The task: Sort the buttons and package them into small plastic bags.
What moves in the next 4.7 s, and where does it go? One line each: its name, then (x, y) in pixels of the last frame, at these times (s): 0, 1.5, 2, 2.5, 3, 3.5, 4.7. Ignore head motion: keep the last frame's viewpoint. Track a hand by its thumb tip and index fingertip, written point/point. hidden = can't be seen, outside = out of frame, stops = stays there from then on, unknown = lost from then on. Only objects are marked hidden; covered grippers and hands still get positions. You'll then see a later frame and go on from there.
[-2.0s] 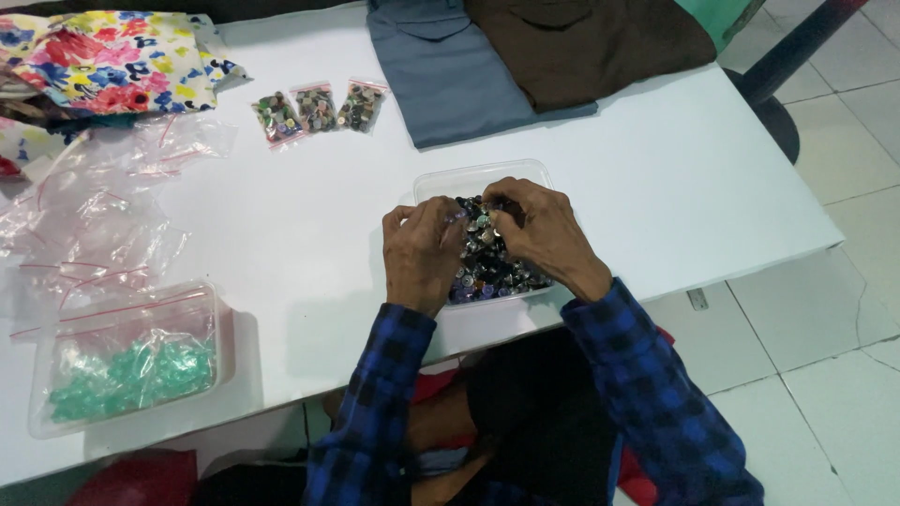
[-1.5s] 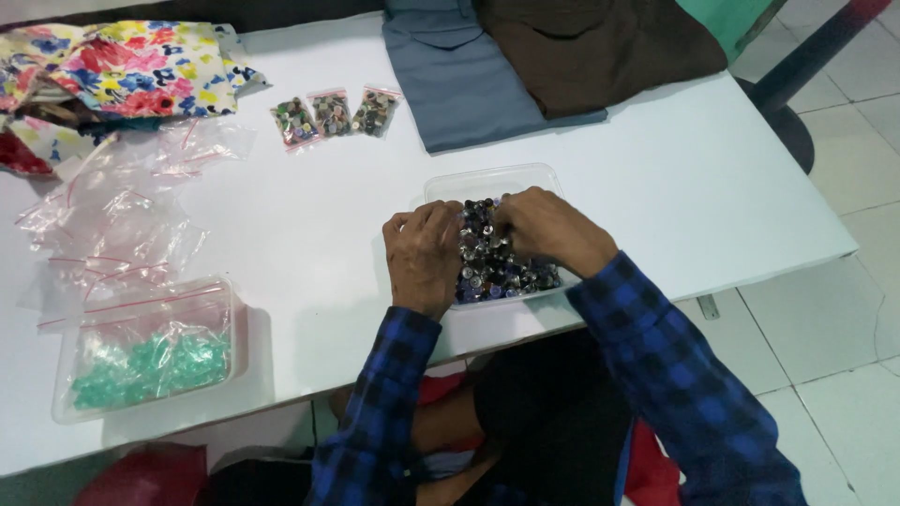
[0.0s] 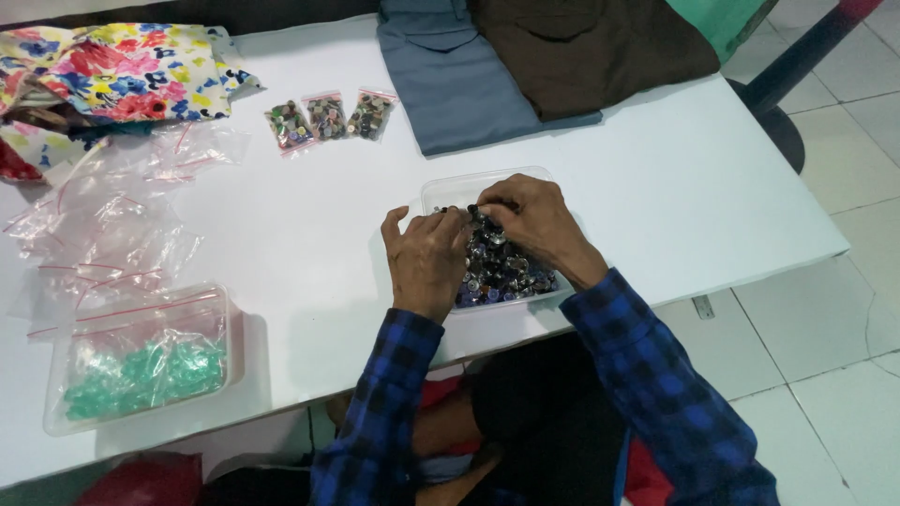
single purple button: hidden hidden hidden (448, 216) (414, 240) (358, 302) hidden
left hand: (464, 231)/(467, 221) (438, 214)/(439, 202) (430, 214)/(434, 205) (446, 226)/(447, 212) (418, 242)/(414, 235) (359, 308)/(355, 305) (372, 291)/(372, 277)
right hand: (481, 206)/(476, 195) (477, 217)/(470, 211) (452, 230)/(452, 224) (451, 217)/(442, 216) (417, 245)/(409, 227) (365, 309)/(355, 299) (444, 328)/(440, 320)

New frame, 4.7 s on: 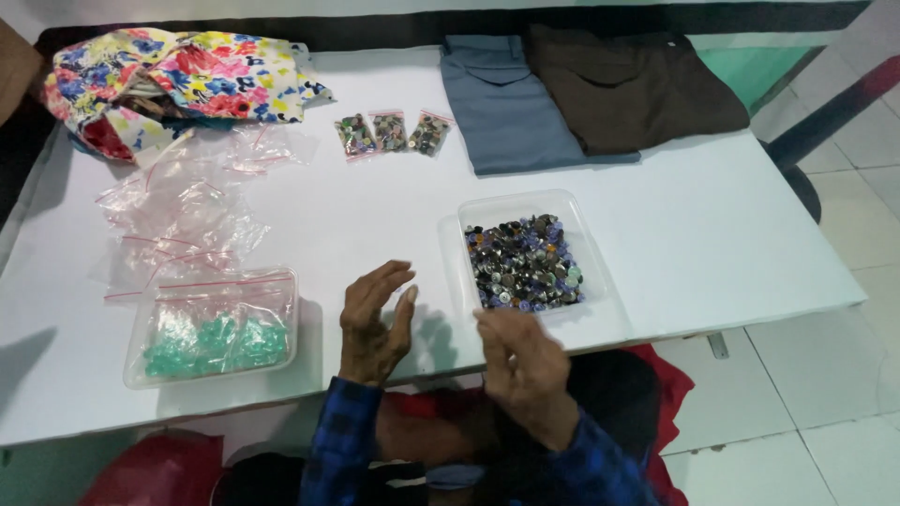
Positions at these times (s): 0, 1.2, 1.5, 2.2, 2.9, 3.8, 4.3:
left hand: (411, 290)/(412, 277) (482, 237)/(487, 229) (476, 234)/(481, 220) (494, 252)/(494, 227) (488, 241)/(491, 223) (492, 244)/(494, 237) (489, 247)/(493, 239)
right hand: (485, 330)/(481, 321) (513, 247)/(507, 248) (516, 248)/(506, 248) (520, 243)/(513, 246) (510, 264)/(505, 264) (512, 244)/(511, 235) (503, 252)/(498, 249)

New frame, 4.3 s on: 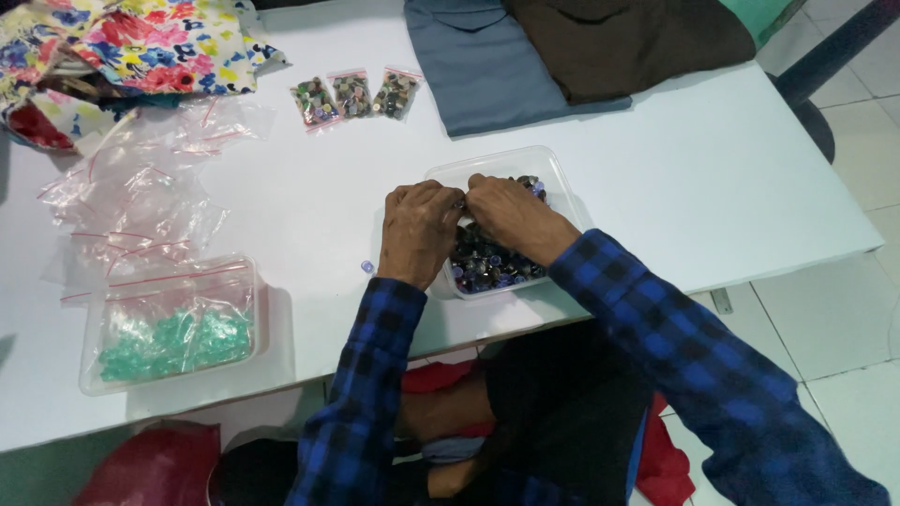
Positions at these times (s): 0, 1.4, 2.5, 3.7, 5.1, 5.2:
small bunch of purple buttons: hidden (393, 269) (395, 293) (383, 262) (391, 268) (390, 270)
left hand: (460, 209)/(463, 200) (379, 265)/(369, 247) (371, 314)/(367, 293) (371, 278)/(364, 260) (378, 290)/(370, 272) (379, 292)/(372, 271)
right hand: (477, 213)/(472, 210) (395, 282)/(383, 267) (390, 315)/(385, 279) (382, 279)/(377, 260) (395, 286)/(392, 251) (395, 289)/(391, 254)

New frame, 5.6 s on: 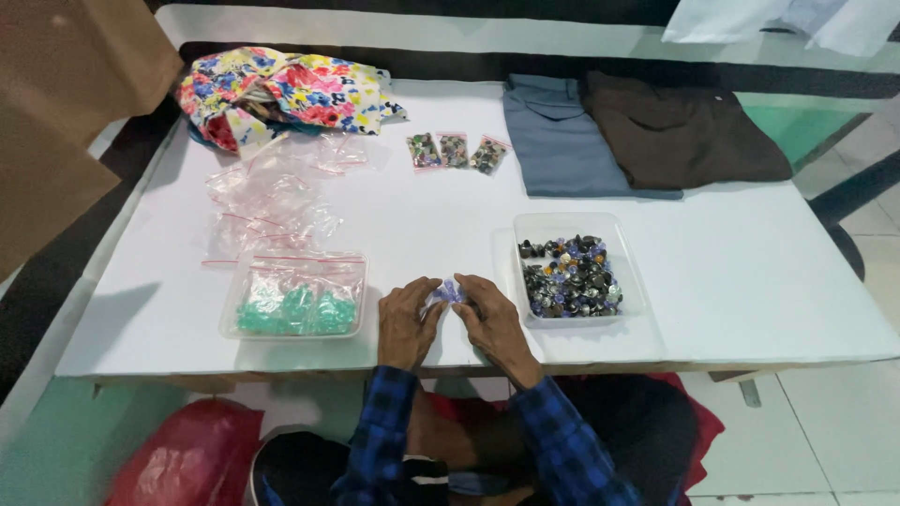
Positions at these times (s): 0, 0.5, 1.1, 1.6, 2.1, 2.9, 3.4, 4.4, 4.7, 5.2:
left hand: (443, 302)/(442, 284) (456, 294)/(456, 281) (525, 262)/(529, 257) (523, 256)/(528, 252) (518, 253)/(530, 241) (419, 314)/(425, 291) (401, 320)/(412, 301) (420, 348)/(421, 309) (426, 342)/(424, 303) (435, 341)/(421, 309)
right hand: (457, 304)/(457, 276) (467, 314)/(463, 296) (547, 283)/(537, 268) (572, 273)/(571, 264) (525, 277)/(528, 276) (451, 329)/(452, 321) (414, 302)/(414, 290) (322, 227)/(317, 225) (330, 239)/(328, 244) (336, 234)/(323, 230)

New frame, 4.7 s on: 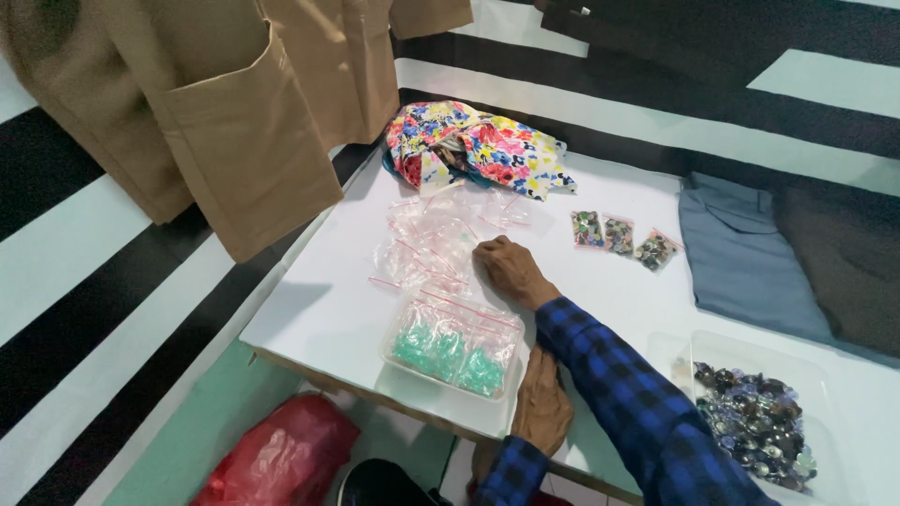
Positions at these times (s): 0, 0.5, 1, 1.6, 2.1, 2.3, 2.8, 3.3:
small clear zip bag: (474, 259) (473, 259) (536, 262) (606, 307) (604, 284) (592, 292) (592, 283) (612, 306)
left hand: (551, 382)/(557, 343) (557, 384)/(550, 348) (557, 353)/(548, 323) (579, 318)/(569, 307) (589, 311)/(584, 311) (602, 316)/(602, 308) (578, 300)/(581, 298) (610, 313)/(620, 288)
right hand: (483, 258)/(479, 262) (488, 255)/(476, 248) (553, 221)/(539, 227) (632, 278)/(619, 284) (603, 306)/(600, 296) (607, 306)/(603, 298) (617, 308)/(611, 294) (629, 320)/(616, 317)

